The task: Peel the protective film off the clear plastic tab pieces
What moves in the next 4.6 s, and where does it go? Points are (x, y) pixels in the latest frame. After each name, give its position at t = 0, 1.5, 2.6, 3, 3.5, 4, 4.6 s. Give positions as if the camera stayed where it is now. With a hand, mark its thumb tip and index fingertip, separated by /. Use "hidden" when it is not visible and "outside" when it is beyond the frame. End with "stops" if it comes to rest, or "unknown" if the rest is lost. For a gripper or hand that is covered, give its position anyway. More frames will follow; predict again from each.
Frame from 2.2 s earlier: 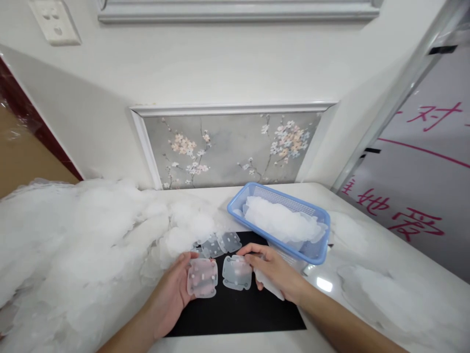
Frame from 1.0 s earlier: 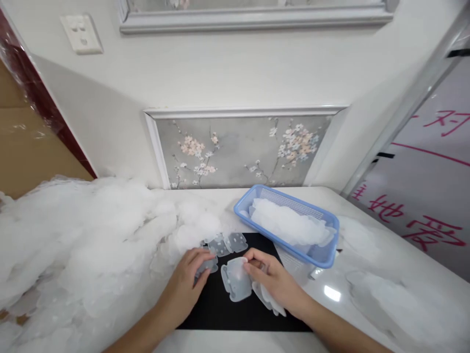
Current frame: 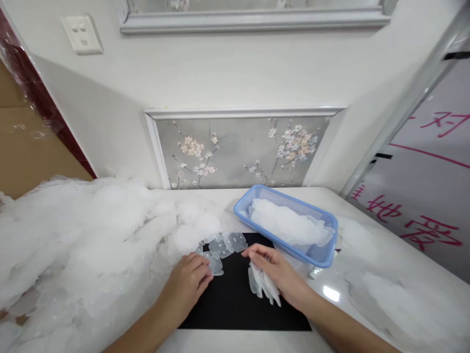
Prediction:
stack of clear plastic tabs: (266, 282) (271, 294) (271, 281) (256, 290) (273, 294) (274, 292) (264, 285)
clear plastic tab: (213, 263) (235, 266) hidden hidden hidden hidden hidden
clear plastic tab: hidden (206, 269) (217, 277) (224, 276) (235, 263) (238, 262) hidden
clear plastic tab: (220, 246) (220, 246) (220, 246) (220, 246) (220, 246) (213, 261) (219, 271)
left hand: (214, 274)/(213, 283) (208, 283)/(212, 279) (198, 248)/(213, 258) (206, 257)/(220, 258) (221, 275)/(224, 264) (211, 261)/(206, 274) (201, 250)/(212, 257)
right hand: (247, 251)/(249, 261) (244, 258)/(240, 258) (255, 252)/(261, 264) (238, 280)/(236, 282) (248, 262)/(242, 256) (249, 260)/(243, 252) (247, 269)/(251, 268)

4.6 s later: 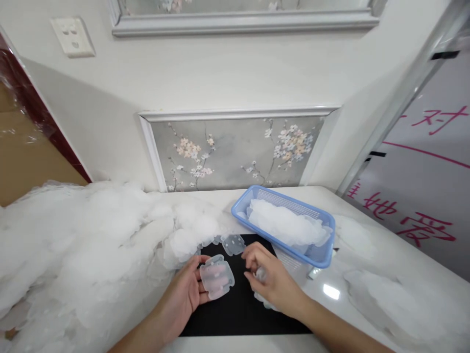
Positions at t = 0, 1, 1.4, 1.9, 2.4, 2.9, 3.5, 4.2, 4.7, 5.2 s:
stack of clear plastic tabs: (263, 288) (278, 293) (279, 292) (278, 290) (264, 291) (257, 286) (272, 298) (276, 293) (274, 292) (272, 288)
clear plastic tab: (217, 277) (244, 267) (254, 273) (255, 276) hidden hidden hidden hidden hidden hidden
clear plastic tab: (234, 244) (234, 244) (232, 245) (221, 273) (217, 271) (223, 276) (233, 267) (240, 269) (241, 269) hidden
clear plastic tab: hidden hidden hidden hidden hidden hidden (191, 280) (192, 287) (208, 279) (214, 277)
left hand: (199, 254)/(210, 261) (224, 266)/(234, 253) (228, 258)/(231, 260) (211, 264)/(211, 264) (208, 280)/(208, 249) (204, 298)/(212, 249) (193, 284)/(203, 274) (185, 299)/(199, 291) (198, 289)/(212, 286) (207, 282)/(204, 290)
right hand: (246, 272)/(250, 271) (249, 264)/(242, 256) (251, 264)/(240, 254) (249, 260)/(242, 256) (250, 272)/(251, 266) (248, 278)/(229, 262) (243, 262)/(237, 263) (247, 259)/(241, 259) (249, 256)/(244, 258) (251, 250)/(258, 264)

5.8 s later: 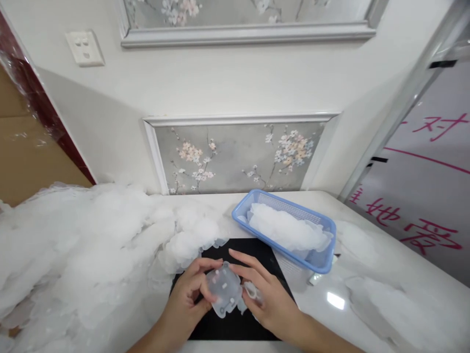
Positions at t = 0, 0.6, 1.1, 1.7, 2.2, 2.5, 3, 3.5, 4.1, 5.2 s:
stack of clear plastic tabs: (250, 293) (272, 303) (273, 303) hidden hidden hidden hidden hidden hidden hidden
clear plastic tab: (224, 289) (234, 274) (235, 274) hidden hidden hidden hidden hidden hidden hidden
clear plastic tab: hidden hidden hidden hidden hidden hidden (230, 268) (232, 266) (245, 266) (240, 271)
left hand: (217, 293)/(210, 308) (187, 260)/(195, 256) (187, 257)/(186, 261) (184, 257)/(181, 238) (184, 258)/(186, 238) (184, 257)/(188, 244) (193, 262)/(194, 267) (202, 260)/(208, 260) (196, 255)/(209, 261) (198, 278)/(210, 251)
right hand: (245, 288)/(228, 272) (245, 270)/(242, 270) (247, 269)/(246, 270) (260, 201)/(268, 196) (257, 206)/(258, 199) (208, 247)/(199, 233) (249, 284)/(228, 265) (241, 281)/(236, 280) (254, 253)/(259, 265) (250, 289)/(238, 252)

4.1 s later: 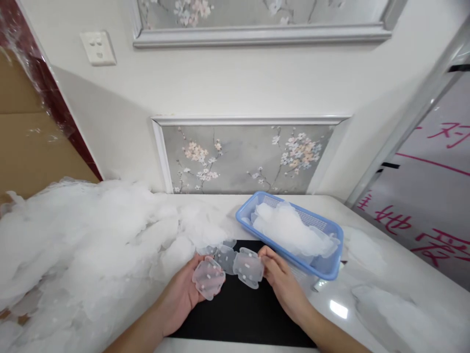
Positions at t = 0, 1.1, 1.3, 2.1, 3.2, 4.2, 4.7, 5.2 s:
clear plastic tab: (248, 267) (243, 271) (242, 275) (248, 268) hidden hidden hidden hidden
stack of clear plastic tabs: hidden hidden hidden hidden (263, 278) (253, 273) (271, 286) (268, 286)
clear plastic tab: (225, 259) (225, 259) (225, 259) (225, 259) (225, 259) (230, 267) (244, 268) (247, 268)
clear plastic tab: hidden hidden hidden hidden hidden (202, 283) (212, 278) (214, 280)
left hand: (199, 254)/(212, 260) (201, 277)/(213, 250) (203, 301)/(216, 254) (210, 282)/(216, 256) (219, 282)/(223, 271) (201, 258)/(200, 264) (200, 254)/(214, 258) (199, 253)/(215, 258)
right hand: (257, 255)/(262, 266) (253, 290)/(241, 252) (246, 279)/(240, 269) (264, 243)/(245, 249) (252, 260)/(250, 267) (240, 264)/(244, 276) (252, 253)/(255, 260) (255, 257)/(255, 262)

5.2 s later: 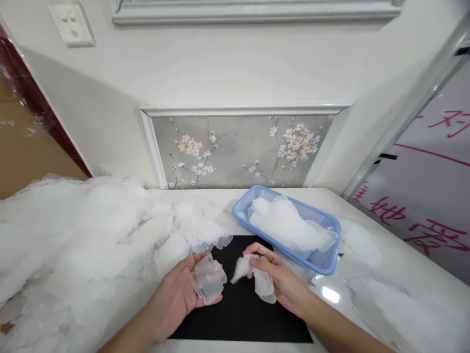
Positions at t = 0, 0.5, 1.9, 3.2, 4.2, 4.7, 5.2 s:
stack of clear plastic tabs: (264, 284) (250, 297) (261, 285) (269, 296) (251, 297) (270, 303) (271, 304)
clear plastic tab: (209, 279) (215, 289) hidden hidden hidden hidden hidden
clear plastic tab: hidden hidden (203, 280) (234, 268) hidden hidden hidden
clear plastic tab: hidden hidden hidden (178, 268) (219, 292) (233, 269) (234, 271)
left hand: (193, 253)/(210, 257) (197, 260)/(216, 265) (199, 261)/(200, 268) (184, 258)/(180, 264) (205, 265)/(215, 269) (180, 266)/(187, 253) (182, 259)/(182, 264)
right hand: (251, 255)/(252, 260) (238, 292)/(222, 278) (252, 251)/(248, 269) (243, 259)/(239, 262) (229, 301)/(221, 291) (245, 260)/(233, 269) (250, 260)/(244, 279)

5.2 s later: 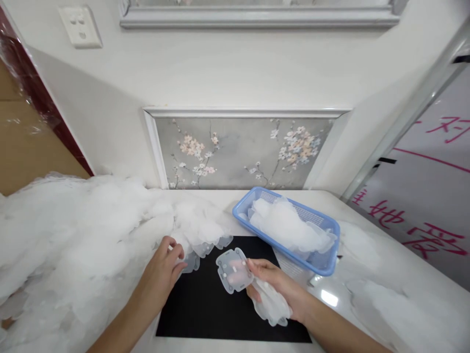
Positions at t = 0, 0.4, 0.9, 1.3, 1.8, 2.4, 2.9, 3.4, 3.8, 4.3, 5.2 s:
stack of clear plastic tabs: (271, 303) (271, 303) (255, 296) (257, 298) (260, 300) (264, 304) (265, 303) (259, 296) (259, 295) (261, 293) (255, 301)
clear plastic tab: hidden (194, 270) (211, 280) (215, 286) (230, 268) (230, 272) (230, 273) hidden hidden hidden hidden
clear plastic tab: hidden hidden hidden hidden hidden hidden (195, 275) (201, 281) (203, 280) (205, 282) (210, 283)
left hand: (183, 258)/(182, 263) (192, 251)/(186, 268) (194, 250)/(212, 261) (196, 253)/(215, 261) (188, 260)/(190, 251) (178, 258)/(186, 257) (194, 255)/(195, 255) (199, 260)/(200, 262) (197, 259)/(201, 255) (195, 254)/(203, 257) (190, 250)/(207, 253)
right hand: (250, 259)/(244, 278) (248, 263)/(242, 277) (239, 278)/(244, 280) (235, 294)/(227, 291) (239, 260)/(245, 267) (239, 267)/(239, 270) (238, 267)/(238, 270) (245, 267)/(249, 276) (246, 267)/(250, 276) (247, 265)/(251, 273) (237, 301)/(227, 269)

